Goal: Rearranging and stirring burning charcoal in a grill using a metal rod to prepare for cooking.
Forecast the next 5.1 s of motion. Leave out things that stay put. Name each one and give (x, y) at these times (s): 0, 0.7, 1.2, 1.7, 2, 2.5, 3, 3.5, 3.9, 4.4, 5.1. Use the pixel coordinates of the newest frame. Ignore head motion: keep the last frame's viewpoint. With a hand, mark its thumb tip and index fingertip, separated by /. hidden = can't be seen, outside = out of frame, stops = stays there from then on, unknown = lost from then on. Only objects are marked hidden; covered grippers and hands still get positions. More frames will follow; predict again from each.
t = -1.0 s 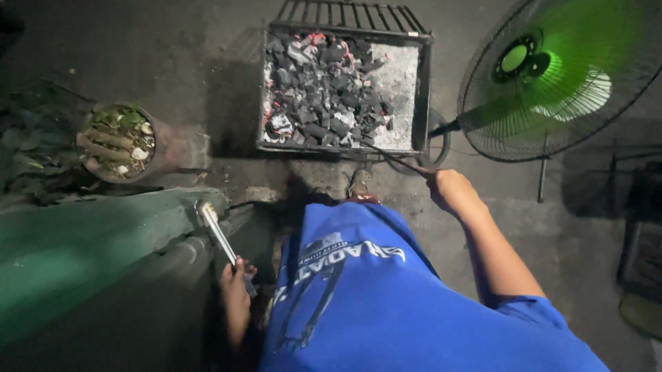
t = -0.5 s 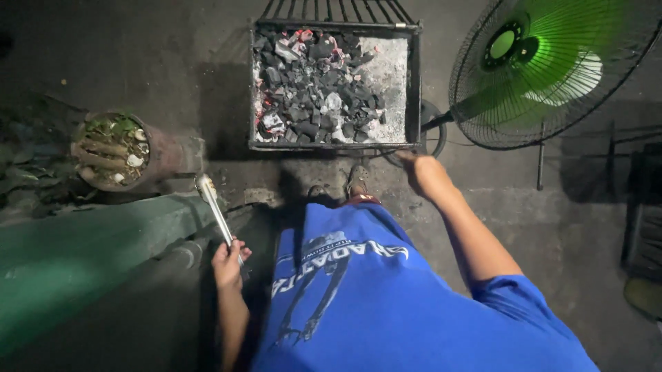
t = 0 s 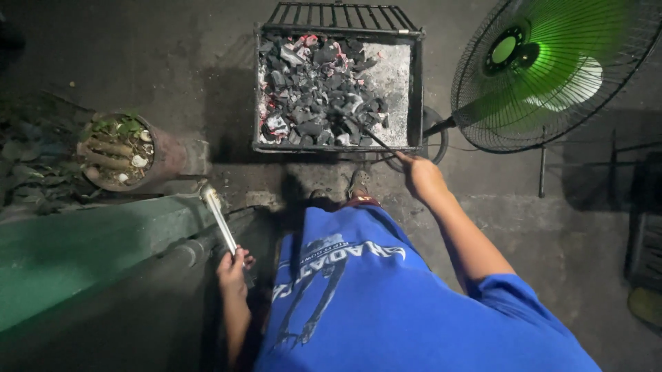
silver metal tongs: (224, 227) (226, 219) (225, 224) (224, 224) (227, 227) (229, 231) (231, 240) (242, 221) (256, 219) (304, 232) (299, 248)
long dark metal charcoal tongs: (379, 142) (409, 157) (395, 137) (379, 129) (379, 121) (369, 108) (381, 115) (412, 127) stops
standing fan with green blades: (540, 69) (540, 69) (540, 69) (540, 69) (540, 69) (540, 69) (540, 69) (540, 69) (540, 69) (550, 64) (505, 77)
left hand: (240, 247)/(239, 243) (240, 239)/(241, 236) (242, 245)/(243, 243) (239, 243)/(241, 243) (241, 245)/(242, 243) (243, 246)/(244, 244) (243, 251)/(246, 252) (251, 228)/(254, 233) (265, 223)/(269, 229) (318, 239)/(321, 242) (308, 254)/(310, 254)
right hand: (412, 175)/(399, 155) (407, 198)/(409, 186) (393, 168)/(393, 153) (386, 158)/(385, 141) (385, 150)/(386, 137) (388, 140)/(377, 117) (395, 151)/(391, 130) (445, 181)/(445, 179) (624, 131)/(651, 112) (639, 22)/(631, 14) (557, 30)/(558, 15)

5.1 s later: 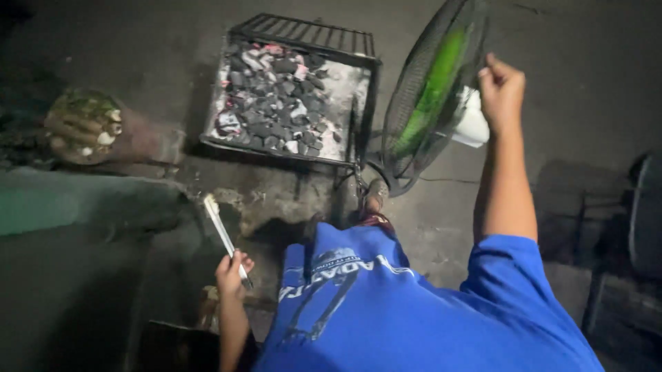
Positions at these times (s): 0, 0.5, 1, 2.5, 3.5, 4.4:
silver metal tongs: (228, 240) (223, 242) (227, 247) (253, 275) (264, 266) (261, 267)
standing fan with green blades: (434, 101) (426, 106) (429, 110) (422, 113) (428, 109) (429, 113)
left hand: (236, 247)/(239, 247) (236, 252)/(237, 250) (241, 259)/(242, 257) (266, 277)/(262, 286) (278, 265)/(271, 275) (279, 275)/(281, 282)
right hand: (483, 65)/(486, 51) (442, 131)/(452, 88) (455, 131)/(466, 94) (445, 128)/(453, 93) (455, 119)/(460, 90) (426, 154)/(434, 138)

